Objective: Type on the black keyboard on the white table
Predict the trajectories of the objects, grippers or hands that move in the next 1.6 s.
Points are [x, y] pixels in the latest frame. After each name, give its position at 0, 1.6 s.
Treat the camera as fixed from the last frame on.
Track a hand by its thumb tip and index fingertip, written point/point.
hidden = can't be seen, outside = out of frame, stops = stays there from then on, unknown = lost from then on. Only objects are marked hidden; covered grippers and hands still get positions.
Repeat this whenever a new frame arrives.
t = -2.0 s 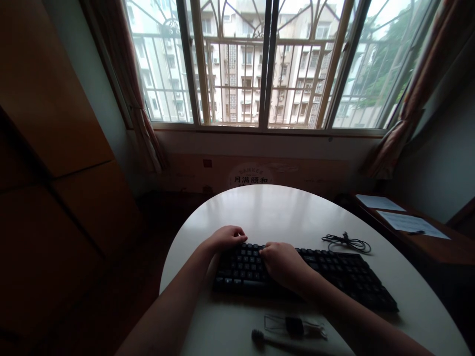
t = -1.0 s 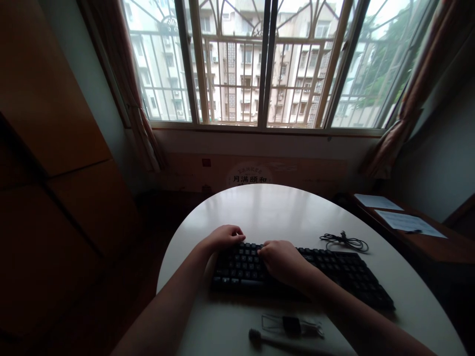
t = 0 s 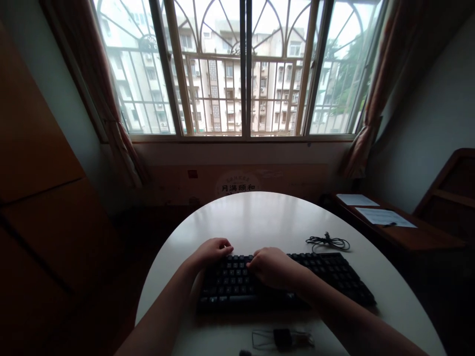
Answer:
left hand: [233, 249]/[232, 252] [195, 222]/[198, 228]
right hand: [250, 268]/[254, 275] [249, 266]/[242, 266]

